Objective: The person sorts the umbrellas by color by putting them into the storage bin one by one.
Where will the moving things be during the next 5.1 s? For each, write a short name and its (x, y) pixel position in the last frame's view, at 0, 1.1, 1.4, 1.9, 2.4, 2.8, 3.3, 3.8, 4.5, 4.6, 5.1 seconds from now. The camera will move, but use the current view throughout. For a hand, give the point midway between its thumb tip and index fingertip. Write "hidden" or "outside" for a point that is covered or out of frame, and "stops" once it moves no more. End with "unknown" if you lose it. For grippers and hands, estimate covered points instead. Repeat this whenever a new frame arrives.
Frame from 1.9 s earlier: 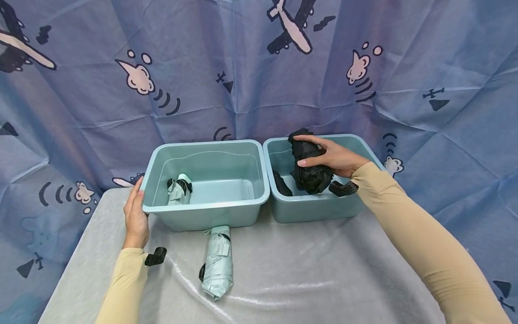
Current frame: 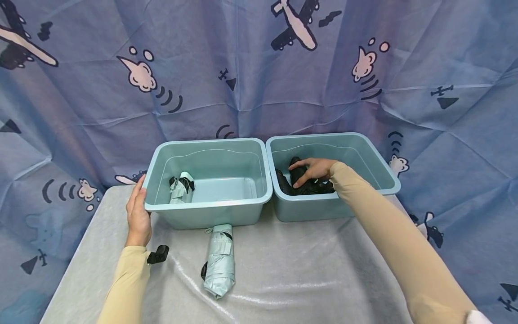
right hand: (299, 178) (299, 179) (299, 179) (300, 179) (301, 179) (302, 174) (307, 165) (312, 172) (292, 213) (286, 221) (254, 241)

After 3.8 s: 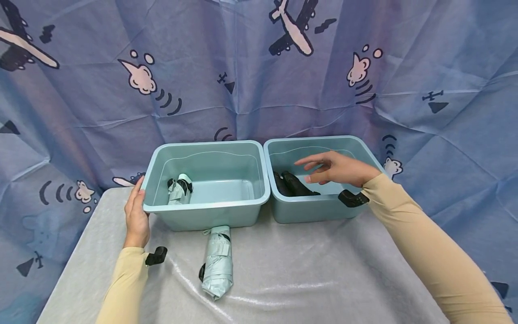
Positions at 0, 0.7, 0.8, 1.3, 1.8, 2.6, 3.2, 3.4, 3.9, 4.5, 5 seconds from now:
light blue folded umbrella: (217, 263) (217, 263) (217, 263) (217, 263) (217, 263) (215, 263) (212, 263) (211, 263) (214, 271) (216, 265) (217, 237)
right hand: (309, 173) (290, 213) (284, 221) (252, 241) (228, 244) (215, 252) (210, 256) (209, 254) (211, 257) (213, 249) (211, 228)

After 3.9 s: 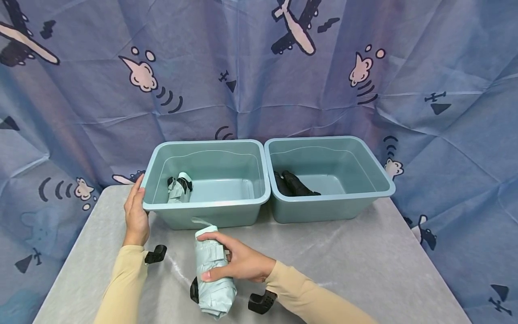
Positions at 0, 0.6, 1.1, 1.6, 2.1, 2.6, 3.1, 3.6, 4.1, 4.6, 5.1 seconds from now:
light blue folded umbrella: (214, 271) (216, 265) (217, 236) (211, 194) (204, 168) (200, 171) (198, 177) (197, 180) (191, 183) (186, 187) (189, 191)
right hand: (210, 257) (213, 249) (212, 228) (204, 186) (199, 165) (196, 169) (193, 175) (195, 178) (189, 182) stops

